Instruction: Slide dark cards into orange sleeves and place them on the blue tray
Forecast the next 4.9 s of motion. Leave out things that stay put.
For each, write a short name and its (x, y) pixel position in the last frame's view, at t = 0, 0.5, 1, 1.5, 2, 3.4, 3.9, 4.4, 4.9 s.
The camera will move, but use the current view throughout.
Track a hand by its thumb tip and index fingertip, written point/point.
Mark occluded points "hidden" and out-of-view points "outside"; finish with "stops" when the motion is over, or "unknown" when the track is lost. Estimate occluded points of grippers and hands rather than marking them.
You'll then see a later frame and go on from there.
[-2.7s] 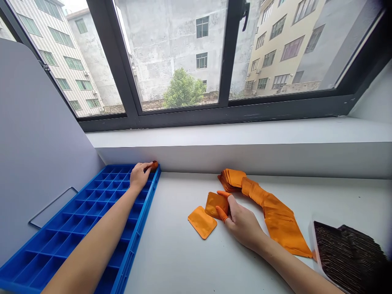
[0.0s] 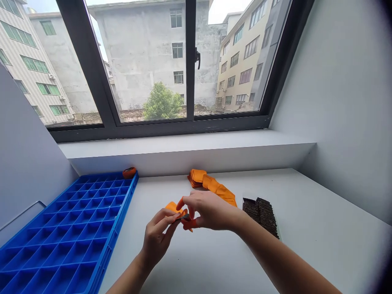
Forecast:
orange sleeve: (184, 218) (179, 221) (185, 231) (183, 233) (179, 232) (172, 225) (173, 226) (172, 224) (172, 223)
dark card: hidden hidden (249, 200) (250, 199) (231, 187) (175, 210) stops
left hand: (177, 220)/(184, 217) (174, 219)/(179, 219) (182, 225)/(185, 229) (181, 224)/(189, 223) (176, 220)/(185, 213) (166, 217)/(170, 200) (168, 218)/(170, 200) (181, 226)/(170, 198) (181, 224)/(169, 197)
right hand: (186, 224)/(180, 213) (254, 188)/(260, 188) (249, 200)/(253, 198) (250, 200)/(252, 198) (230, 186)/(236, 188) (179, 206)/(186, 209) stops

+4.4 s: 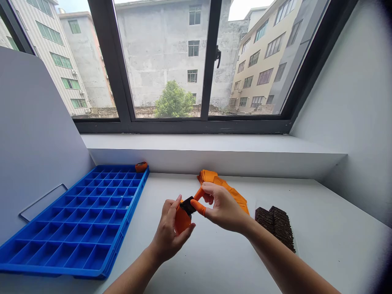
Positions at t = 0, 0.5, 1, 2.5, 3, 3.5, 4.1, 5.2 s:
dark card: (188, 206) (188, 206) (188, 205) (185, 208) (180, 205) hidden hidden hidden
left hand: (191, 223)/(182, 194) (191, 221)/(180, 194) (191, 221)/(181, 194) (190, 221)/(180, 195) (188, 218)/(179, 195) (185, 218)/(181, 198) (182, 216)/(184, 211) (181, 225)/(186, 218)
right hand: (192, 201)/(198, 206) (190, 201)/(197, 206) (191, 201)/(198, 206) (182, 206)/(190, 210) (182, 206)/(189, 212) (183, 219)/(187, 227) (182, 236)/(180, 226) (188, 245)/(182, 234)

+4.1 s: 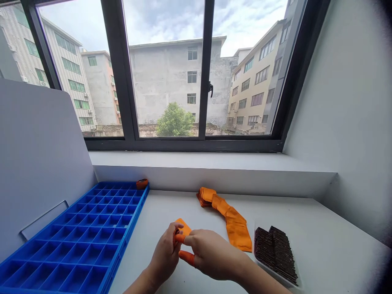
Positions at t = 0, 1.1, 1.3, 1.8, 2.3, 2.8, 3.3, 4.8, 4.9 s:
orange sleeve: (178, 239) (178, 243) (177, 243) (178, 239) (196, 263) outside outside outside outside
left hand: (181, 236)/(183, 230) (180, 246)/(185, 238) (180, 246)/(185, 238) (183, 245)/(178, 236) (207, 290)/(198, 254) outside unknown
right hand: (181, 256)/(179, 246) (186, 266)/(181, 254) (185, 264)/(179, 252) (183, 250)/(184, 248) (213, 274)/(213, 274) outside outside outside outside

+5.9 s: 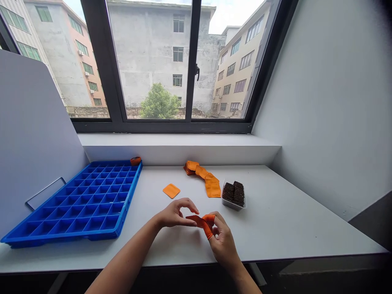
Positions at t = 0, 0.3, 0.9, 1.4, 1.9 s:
left hand: (197, 227)/(199, 215) (199, 225)/(198, 221) (197, 222)/(196, 220) stops

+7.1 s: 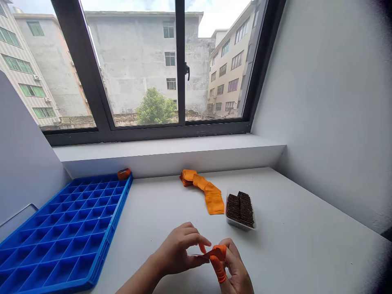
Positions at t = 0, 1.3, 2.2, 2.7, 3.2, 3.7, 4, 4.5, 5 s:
orange sleeve: (209, 255) (212, 255) (213, 269) (215, 278) (198, 234) (190, 220) (189, 218) (187, 214) (186, 213)
dark card: hidden hidden hidden hidden hidden (232, 198) (233, 190) (195, 193) (193, 198)
left hand: (212, 262)/(211, 248) (214, 269)/(210, 253) (216, 286)/(215, 257) (218, 286)/(210, 272) (198, 229)/(200, 228) (189, 217)/(190, 217) (187, 215)/(188, 215) (185, 213)/(183, 210) (185, 214)/(180, 207)
right hand: (213, 254)/(210, 261) (212, 256)/(211, 261) (212, 257)/(219, 269) (211, 258)/(223, 271) (233, 208)/(232, 205) (232, 198)/(237, 200) (231, 187)/(238, 189) (201, 192)/(201, 193) (199, 195)/(201, 199)

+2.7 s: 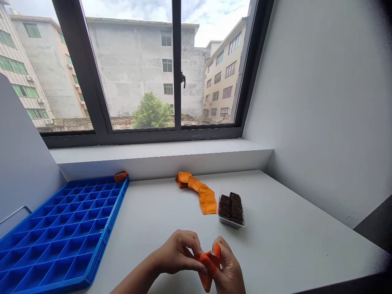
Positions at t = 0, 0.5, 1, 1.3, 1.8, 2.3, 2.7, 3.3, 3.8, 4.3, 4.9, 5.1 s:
orange sleeve: (207, 270) (191, 231) (184, 218) (184, 216) (182, 213) (181, 212) (181, 212) (178, 216) (176, 215) (175, 211) (173, 210) (156, 202)
dark card: hidden hidden (224, 198) (224, 190) (189, 193) (187, 198) (188, 202) (178, 206) (178, 207) (178, 205) hidden hidden
left hand: (209, 275)/(203, 265) (192, 225)/(193, 226) (183, 215)/(185, 216) (182, 214)/(183, 214) (180, 212)/(179, 209) (180, 212)/(176, 206) (180, 213)/(176, 207) (187, 225)/(176, 205) (182, 220)/(175, 206) (180, 217)/(176, 206) (173, 209)/(176, 207) (158, 199)/(159, 201)
right hand: (203, 253)/(214, 265) (223, 206)/(223, 204) (224, 198)/(228, 200) (223, 188)/(230, 190) (195, 191)/(195, 193) (193, 194)/(195, 198) (191, 199)/(193, 203) (181, 206)/(181, 211) (180, 217)/(179, 212) (184, 208)/(181, 208) (181, 215)/(177, 209) (180, 220)/(176, 202)

